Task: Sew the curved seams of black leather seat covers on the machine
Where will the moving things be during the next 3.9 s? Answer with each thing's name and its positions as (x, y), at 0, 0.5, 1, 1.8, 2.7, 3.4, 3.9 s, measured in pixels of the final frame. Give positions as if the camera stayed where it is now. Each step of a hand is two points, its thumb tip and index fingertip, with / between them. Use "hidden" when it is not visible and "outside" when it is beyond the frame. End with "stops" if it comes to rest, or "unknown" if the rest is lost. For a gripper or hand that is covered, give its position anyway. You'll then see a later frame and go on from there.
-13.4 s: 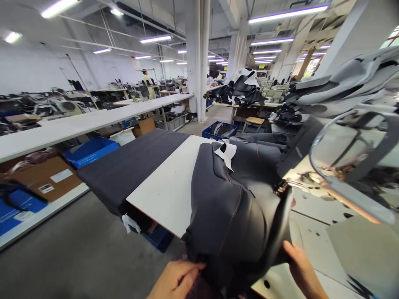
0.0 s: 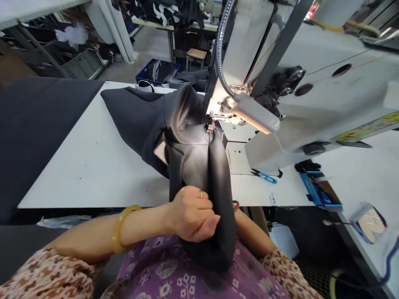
black leather seat cover: (184, 149) (189, 150) (189, 137) (180, 144) (182, 150) (180, 145) (179, 146)
left hand: (218, 219)/(198, 226) (235, 249)/(202, 240) (238, 178)/(227, 176) (205, 157)/(207, 140) (203, 145)/(204, 141) (202, 140)/(202, 138) (201, 134)/(202, 134)

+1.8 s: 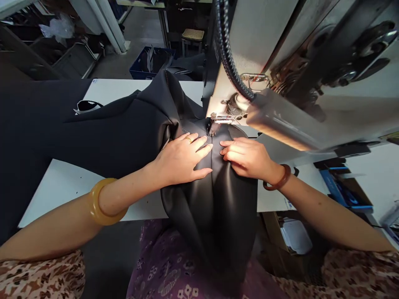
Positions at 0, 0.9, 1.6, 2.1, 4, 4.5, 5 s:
black leather seat cover: (178, 154) (181, 161) (178, 155) (177, 154) (164, 168) (161, 166) (162, 160)
left hand: (210, 168)/(211, 146) (206, 154)/(207, 146) (204, 147)/(205, 142) (202, 139)/(204, 137) (235, 192)/(233, 185) (215, 208)/(199, 207) (184, 173)/(214, 168)
right hand: (233, 157)/(226, 162) (233, 150)/(224, 157) (232, 146)/(224, 154) (230, 138)/(221, 143) unknown

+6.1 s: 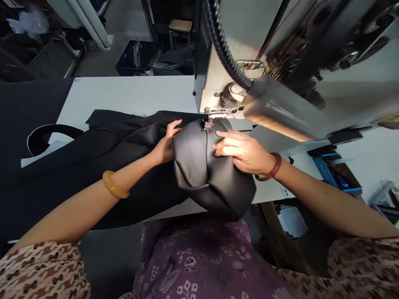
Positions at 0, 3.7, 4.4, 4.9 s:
black leather seat cover: (159, 166) (146, 170) stops
left hand: (187, 143)/(181, 119) (183, 155)/(194, 152) (190, 153)/(202, 148) (186, 153)/(200, 146)
right hand: (230, 152)/(214, 158) (214, 173)/(212, 158) (208, 173)/(215, 163) (221, 176)/(218, 163)

